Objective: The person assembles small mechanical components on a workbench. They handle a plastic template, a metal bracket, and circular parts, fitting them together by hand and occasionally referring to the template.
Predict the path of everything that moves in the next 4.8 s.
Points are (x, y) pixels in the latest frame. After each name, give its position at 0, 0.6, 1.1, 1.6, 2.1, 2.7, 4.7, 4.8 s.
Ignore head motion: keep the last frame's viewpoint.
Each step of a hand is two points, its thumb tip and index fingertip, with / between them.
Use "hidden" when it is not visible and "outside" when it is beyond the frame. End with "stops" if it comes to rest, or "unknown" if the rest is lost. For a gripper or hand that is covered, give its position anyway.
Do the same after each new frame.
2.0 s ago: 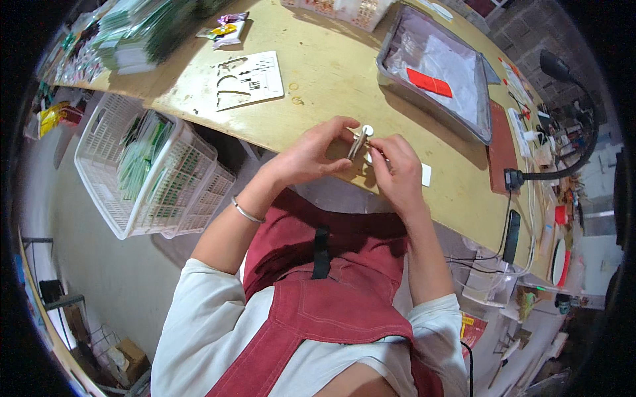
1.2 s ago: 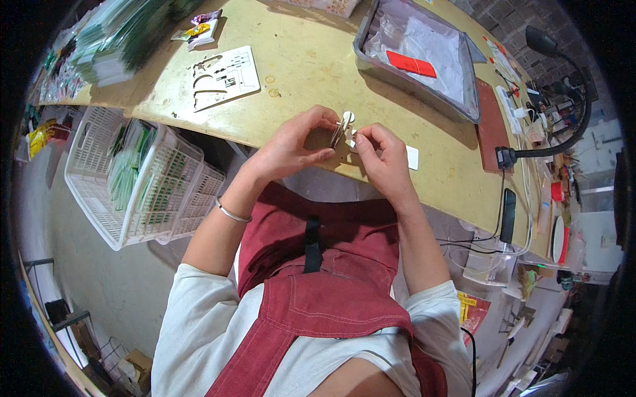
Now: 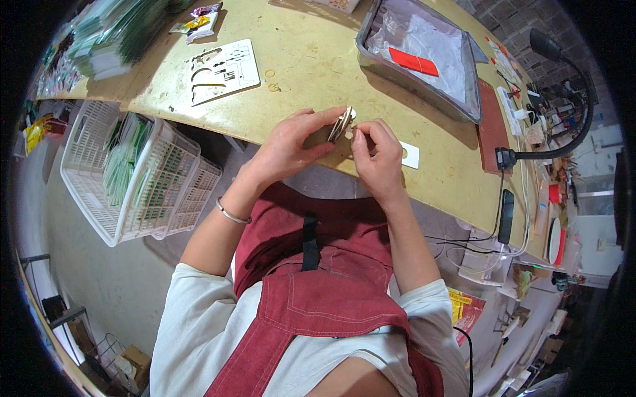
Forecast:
left hand: (327, 148)/(342, 106) (330, 147)/(335, 109) (329, 119)/(332, 109) (334, 118)/(335, 113) stops

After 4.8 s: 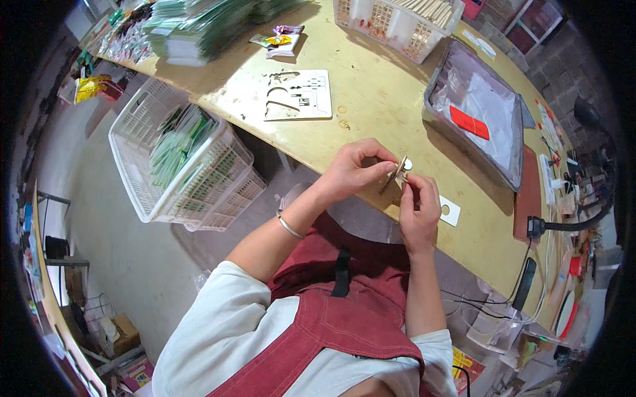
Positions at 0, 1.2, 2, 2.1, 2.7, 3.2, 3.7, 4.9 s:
white cut-out template sheet: (298, 95) (298, 95) (298, 95) (298, 95) (293, 98) (282, 106) (292, 175) (316, 211)
left hand: (391, 168)/(393, 164) (384, 160)/(389, 158) (377, 154)/(383, 150) (354, 149)/(360, 142) (266, 110)/(254, 92) (245, 115)/(239, 118) (241, 167)/(246, 157) (305, 214)/(301, 185)
right hand: (406, 186)/(408, 177) (402, 191)/(409, 173) (414, 192)/(418, 172) (416, 193)/(420, 174) (421, 194)/(425, 176) (424, 194)/(427, 180) (323, 216)/(320, 193) (351, 250)/(325, 219)

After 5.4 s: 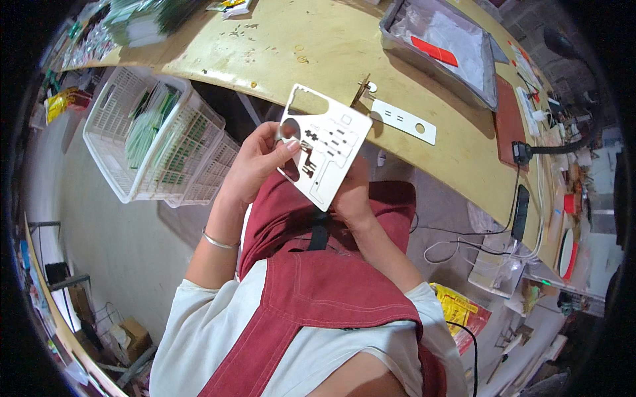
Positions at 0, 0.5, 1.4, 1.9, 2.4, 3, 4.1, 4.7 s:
white cut-out template sheet: (320, 145) (331, 141) (227, 57) hidden hidden hidden (250, 54) (250, 54)
small white forked clip: hidden hidden hidden hidden hidden (288, 226) (344, 166) (380, 109)
left hand: (297, 142)/(296, 134) (294, 128)/(299, 133) (198, 74)/(203, 68) (182, 94)/(180, 84) (262, 202)/(267, 198) (278, 245)/(286, 236) (339, 161)/(337, 154) (352, 109)/(346, 86)
right hand: (314, 163)/(316, 143) (334, 149)/(311, 146) (288, 223)/(289, 222) (307, 207)/(305, 205) (295, 221)/(293, 218) (291, 226)/(292, 221) (346, 170)/(347, 164) (384, 116)/(385, 114)

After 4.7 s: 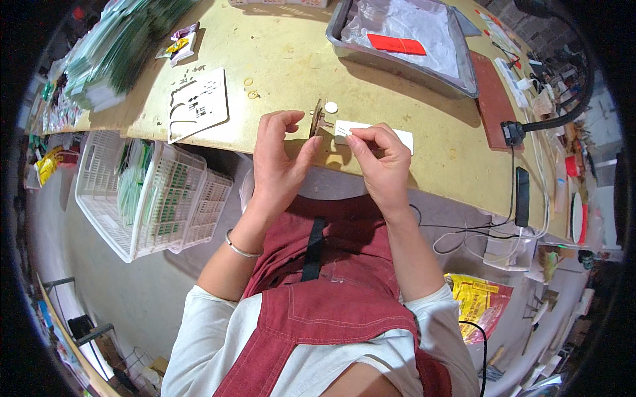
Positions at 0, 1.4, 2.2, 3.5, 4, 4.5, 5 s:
small white forked clip: (345, 132) (334, 132) (333, 132) (329, 130) (328, 129) stops
right hand: (350, 139)/(351, 136) (341, 140)/(342, 137) (343, 140)/(344, 139) (336, 140)/(340, 140) (335, 140)/(339, 140) (331, 139)/(336, 134) (332, 134)/(334, 129)

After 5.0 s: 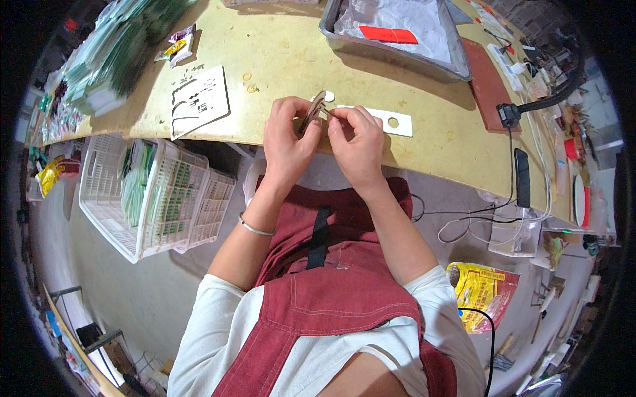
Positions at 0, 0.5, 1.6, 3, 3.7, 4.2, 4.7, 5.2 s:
small white forked clip: (325, 112) (325, 116) (327, 110) (338, 102) (338, 100) (339, 101) (337, 100) (334, 103)
left hand: (314, 119)/(307, 109) (312, 124)/(308, 113) (313, 124)/(308, 115) (303, 140)/(303, 132) stops
right hand: (330, 122)/(332, 117) (331, 125)/(332, 119) (332, 116)/(337, 117) (351, 102)/(343, 113) (313, 125)/(346, 80) (314, 126)/(348, 78) (322, 125)/(347, 82) (339, 113)/(339, 101)

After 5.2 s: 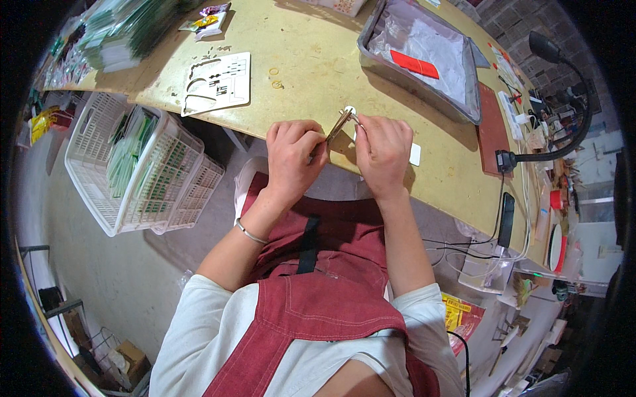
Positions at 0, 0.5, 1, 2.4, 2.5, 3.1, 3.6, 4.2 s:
right hand: (358, 130)/(361, 118) (352, 134)/(355, 131) (367, 117)/(361, 126) (360, 120)/(350, 134) (360, 120)/(350, 133) (361, 113)/(363, 114) (356, 130)/(357, 129) (365, 114)/(357, 124)

